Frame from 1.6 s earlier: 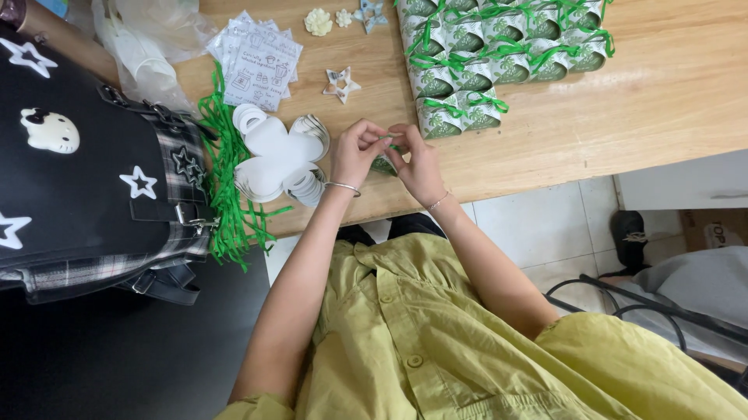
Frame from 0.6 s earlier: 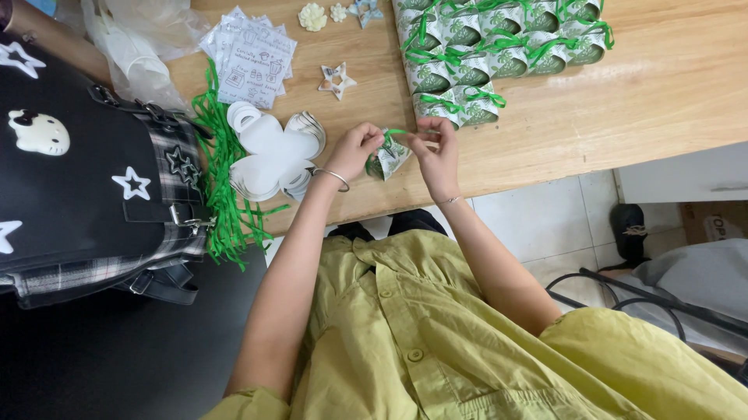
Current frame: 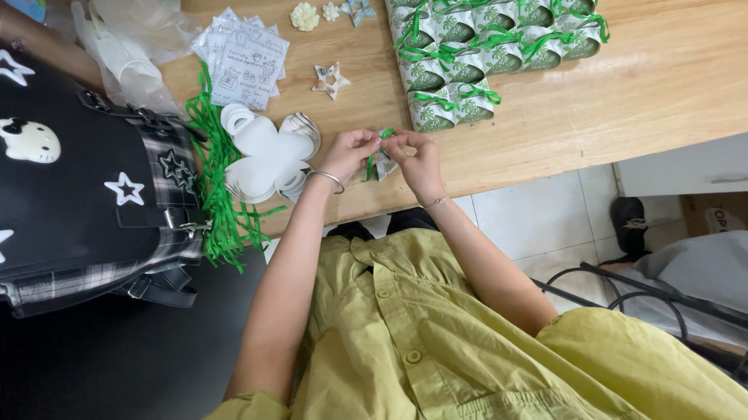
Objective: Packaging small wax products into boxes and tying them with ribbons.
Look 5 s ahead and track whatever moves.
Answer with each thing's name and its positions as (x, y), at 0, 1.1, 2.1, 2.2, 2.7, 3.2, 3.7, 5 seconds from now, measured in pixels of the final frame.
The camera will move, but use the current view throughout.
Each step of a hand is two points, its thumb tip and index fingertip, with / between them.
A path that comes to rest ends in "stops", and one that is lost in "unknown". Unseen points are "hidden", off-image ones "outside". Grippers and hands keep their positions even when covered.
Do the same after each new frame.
left hand: (378, 142)/(381, 141) (353, 127)/(349, 122) (354, 133)/(351, 127) (354, 133)/(351, 127) (352, 136)/(352, 129) (354, 133)/(352, 130) (370, 142)/(365, 117) (368, 157)/(351, 134)
right hand: (386, 145)/(387, 146) (408, 148)/(407, 149) (399, 148)/(397, 152) (400, 149)/(398, 152) (402, 149)/(401, 152) (404, 150)/(402, 153) (405, 151)/(402, 154) (402, 158)/(413, 139)

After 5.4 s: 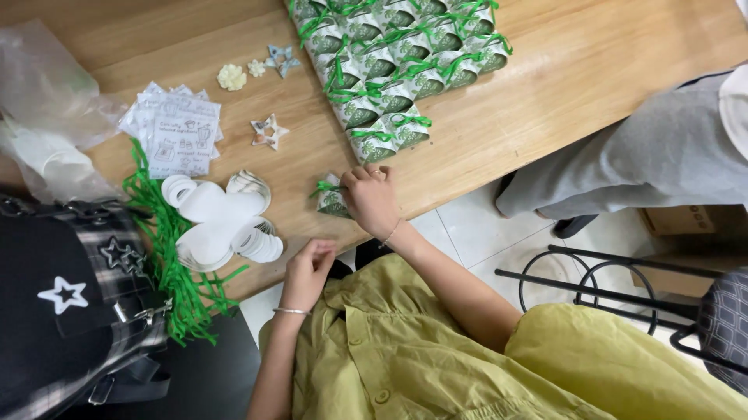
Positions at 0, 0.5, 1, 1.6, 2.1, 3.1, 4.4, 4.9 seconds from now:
green and white patterned gift box: (335, 196) (452, 131) (444, 109) (442, 120) stops
green ribbon: (330, 187) (455, 124) (445, 102) (441, 111) stops
petal-shaped folding box, white inside and green outside: (220, 222) (220, 222) (220, 222) (220, 222) (220, 222) (234, 218) (233, 230) (225, 225)
left hand: (333, 252)/(332, 244) (331, 258)/(331, 249) (329, 252)/(326, 246) (328, 249)/(324, 243) (286, 248)/(277, 235) (271, 262)/(241, 240) (249, 265)/(231, 243) (192, 276)/(151, 241)
right hand: (344, 190)/(347, 186) (481, 126)/(471, 116) (457, 102)/(452, 96) (455, 104)/(465, 71) (333, 210)/(321, 184) (291, 241)/(269, 240) (279, 244)/(257, 244) (260, 228)/(252, 232)

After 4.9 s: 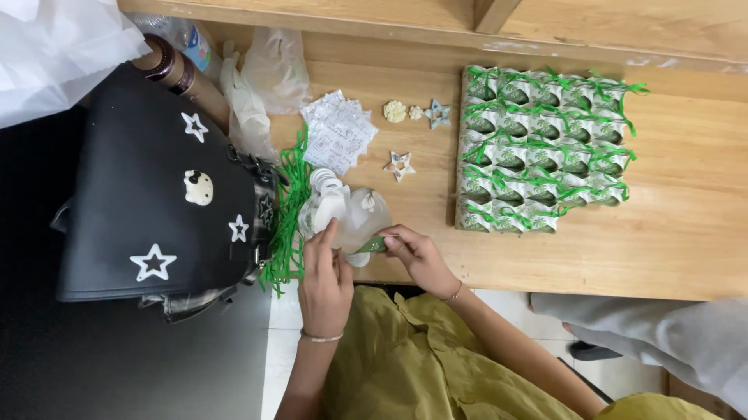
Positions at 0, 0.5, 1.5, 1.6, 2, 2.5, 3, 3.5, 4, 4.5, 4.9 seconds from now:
petal-shaped folding box, white inside and green outside: (356, 222) (426, 224) stops
small printed translucent bag: (340, 136) (340, 136) (350, 131) (351, 131) (408, 188) (425, 285) (415, 277) (443, 273) (430, 264) (446, 266) (438, 264)
left hand: (340, 258)/(331, 222) (356, 250)/(352, 236) (357, 153)/(360, 154) (358, 147)/(360, 146) (378, 188)/(374, 176) (424, 286)/(417, 256) (399, 267)/(388, 238) (426, 284)/(428, 274) (435, 286)/(433, 279) (437, 290)/(431, 281) (451, 303)/(447, 296)
right hand: (387, 241)/(376, 239) (435, 271)/(425, 261) (444, 277)/(428, 259) (444, 269)/(431, 255) (454, 239)/(460, 221) (426, 267)/(425, 250) (445, 257)/(439, 256) (442, 256)/(464, 248) (446, 255)/(435, 247) (431, 268)/(446, 255) (440, 267)/(434, 250)

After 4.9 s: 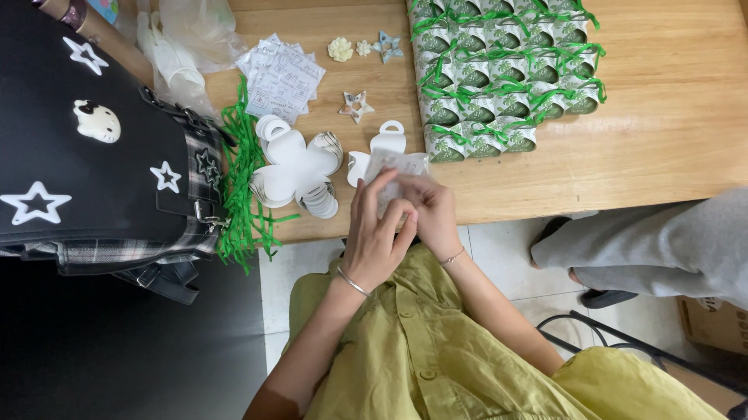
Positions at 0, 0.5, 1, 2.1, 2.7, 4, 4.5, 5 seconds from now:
small printed translucent bag: (395, 177) (392, 225) (385, 201) (328, 150) (330, 147) (368, 192) (355, 197) (369, 196)
white star-shaped wax piece with orange flecks: (355, 106) (355, 106) (355, 106) (367, 96) (392, 81) (379, 182) (387, 180) (382, 186)
left hand: (415, 217)/(409, 209) (404, 271)/(387, 175) (375, 225)/(369, 165) (354, 163)/(308, 117) (363, 168)/(309, 112) (383, 220)/(357, 146) (321, 190)/(299, 165) (376, 205)/(372, 175)
right hand: (406, 195)/(397, 178) (406, 232)/(378, 210) (410, 203)/(380, 190) (377, 117)/(362, 77) (395, 104)/(405, 74) (394, 186)/(386, 166) (407, 180)/(398, 167) (410, 169)/(402, 169)

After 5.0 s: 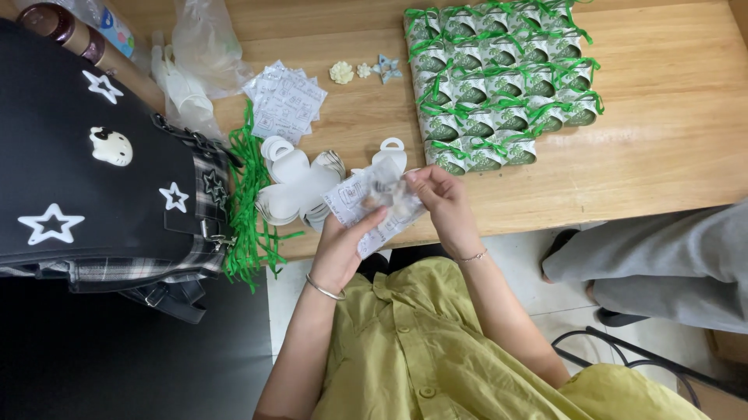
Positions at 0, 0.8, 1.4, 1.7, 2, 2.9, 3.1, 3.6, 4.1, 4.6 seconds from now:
small printed translucent bag: (374, 207) (371, 210) (374, 217) (379, 223) (369, 221) (381, 216) (392, 214) (402, 217) (401, 222) (396, 226)
white star-shaped wax piece with orange flecks: (387, 196) (384, 209) (385, 220) (387, 225) (384, 225) (395, 221) (397, 220) (408, 219) (406, 221) (401, 226)
left hand: (381, 214)/(376, 186) (377, 218)/(375, 195) (384, 227)/(388, 216) (387, 239)/(391, 223) (371, 229)/(371, 206) (394, 233)/(358, 164) (385, 210)/(373, 173) (412, 238)/(400, 194) (403, 230)/(394, 212) (395, 232)/(384, 217)
right hand: (414, 179)/(406, 179) (401, 197)/(382, 189) (405, 220)/(402, 212) (401, 232)/(402, 219) (436, 194)/(444, 179) (399, 213)/(400, 208) (406, 205)/(408, 207) (427, 185)/(432, 210) (426, 202)/(425, 214) (415, 207)/(425, 194)

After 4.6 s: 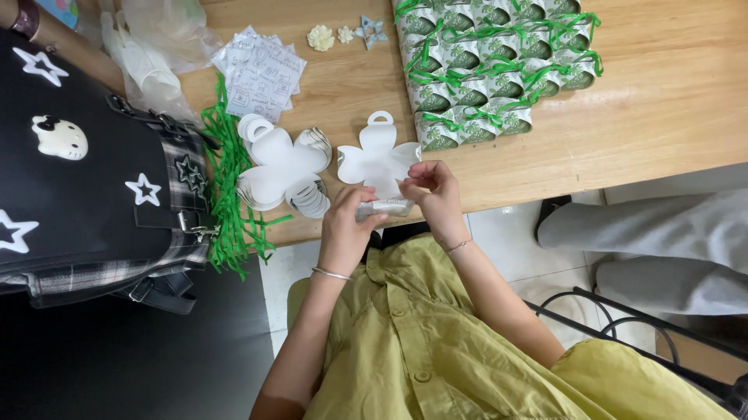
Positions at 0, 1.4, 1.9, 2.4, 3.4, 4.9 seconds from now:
petal-shaped folding box, white inside and green outside: (379, 160) (379, 138) (380, 140) (392, 151) (382, 163) (386, 161)
small printed translucent bag: (385, 208) (382, 151) (386, 154) (392, 161) hidden hidden
white star-shaped wax piece with orange flecks: (390, 209) (382, 151) (386, 154) (393, 162) hidden hidden
left hand: (384, 214)/(372, 199) (377, 162)/(373, 100) (375, 159)/(369, 126) (381, 167)/(372, 133) (366, 199)/(356, 154) (390, 188)/(378, 158)
right hand: (404, 186)/(414, 172) (383, 155)/(385, 144) (387, 162)/(401, 135) (400, 206)/(396, 196) (397, 167)/(397, 160) (389, 177)/(388, 165)

